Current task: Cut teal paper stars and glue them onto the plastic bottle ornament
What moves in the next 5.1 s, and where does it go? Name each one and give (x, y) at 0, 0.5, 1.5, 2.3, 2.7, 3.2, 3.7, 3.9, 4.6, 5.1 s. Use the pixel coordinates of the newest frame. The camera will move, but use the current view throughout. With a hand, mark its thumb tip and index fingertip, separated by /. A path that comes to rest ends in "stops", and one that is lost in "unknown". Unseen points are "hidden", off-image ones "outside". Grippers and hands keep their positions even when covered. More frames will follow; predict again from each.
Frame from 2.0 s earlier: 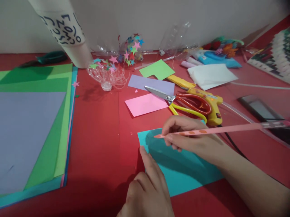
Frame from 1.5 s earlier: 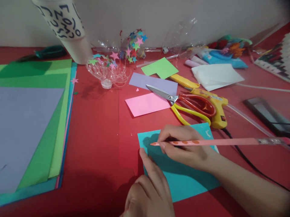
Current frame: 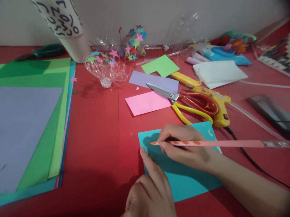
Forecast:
pink pencil: (214, 143) (220, 145) (219, 144) (219, 142) (207, 156) (181, 154) (174, 159) (220, 159) (207, 157) (205, 139)
small teal paper sheet: (182, 163) (182, 163) (182, 163) (182, 163) (182, 163) (182, 163) (179, 162) (173, 162) (176, 163) (173, 166)
left hand: (149, 176)/(148, 160) (147, 174)/(148, 162) (146, 173)/(147, 161) (148, 172)/(148, 162) (159, 177)/(150, 158) (148, 178)/(154, 162) (155, 184)/(155, 162) (160, 183)/(154, 165) (152, 185)/(152, 169) (152, 181)/(149, 165)
right hand: (164, 145)/(163, 151) (168, 144)/(168, 151) (166, 142)/(168, 149) (168, 143)/(170, 150) (168, 123)/(159, 123) (164, 135)/(153, 132) (152, 140)/(144, 135) (166, 133)/(153, 141) (165, 156)/(165, 160) (160, 143)/(160, 143)

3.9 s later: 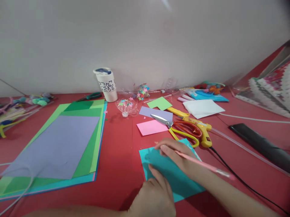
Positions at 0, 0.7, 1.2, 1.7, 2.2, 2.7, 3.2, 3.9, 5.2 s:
pink pencil: (193, 160) (189, 161) (186, 150) (191, 154) (191, 154) (184, 146) (187, 152) (186, 149) (187, 152)
left hand: (162, 184)/(158, 173) (157, 187)/(157, 178) (157, 183)/(155, 174) (162, 180)/(160, 169) (163, 182)/(160, 169) (156, 177)/(157, 165) (157, 174)/(156, 165) (156, 175)/(157, 165) (156, 177)/(160, 166)
right hand: (162, 145)/(156, 151) (164, 163)/(164, 165) (160, 153)/(161, 153) (164, 154)/(165, 158) (164, 155)/(166, 159) (161, 147)/(163, 156) (161, 152)/(164, 156) (163, 150)/(165, 154) (165, 154)/(166, 158)

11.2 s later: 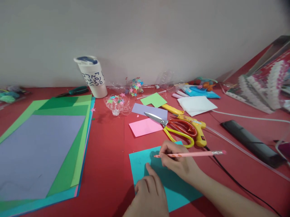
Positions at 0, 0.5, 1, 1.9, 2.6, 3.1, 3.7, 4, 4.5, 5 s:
pink pencil: (188, 154) (187, 158) (187, 160) (184, 141) (187, 148) (187, 151) (192, 152) (189, 156) (188, 154) (190, 159)
small teal paper sheet: (164, 176) (164, 176) (164, 176) (164, 176) (157, 178) (157, 177) (157, 177) (157, 177) (157, 177) (158, 170)
left hand: (152, 187)/(154, 170) (154, 186)/(153, 171) (153, 184)/(152, 172) (156, 184)/(153, 171) (150, 186)/(149, 170) (157, 188)/(154, 171) (160, 187)/(156, 172) (157, 187)/(155, 173) (154, 186)/(154, 176) (154, 189)/(152, 175)
right hand: (161, 154)/(165, 159) (161, 156)/(163, 163) (160, 159)/(162, 165) (165, 139)/(166, 149) (159, 151)/(161, 152) (158, 155)/(164, 159) (162, 151)/(165, 154) (161, 157)/(161, 159) (161, 158)/(164, 162) (159, 159)/(162, 161)

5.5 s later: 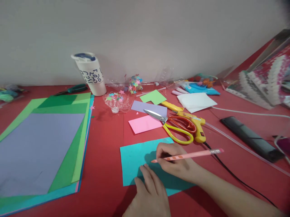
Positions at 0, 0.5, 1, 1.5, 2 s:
pink pencil: (186, 156) (185, 156) (184, 154) (185, 147) (180, 143)
left hand: (154, 185)/(155, 172) (154, 185)/(155, 172) (155, 185)/(155, 172) (158, 188)/(158, 174) (149, 191)/(149, 176)
right hand: (160, 160)/(163, 163) (161, 161)/(162, 165) (160, 158)/(163, 162) (158, 151)/(161, 153) (154, 151)/(156, 154)

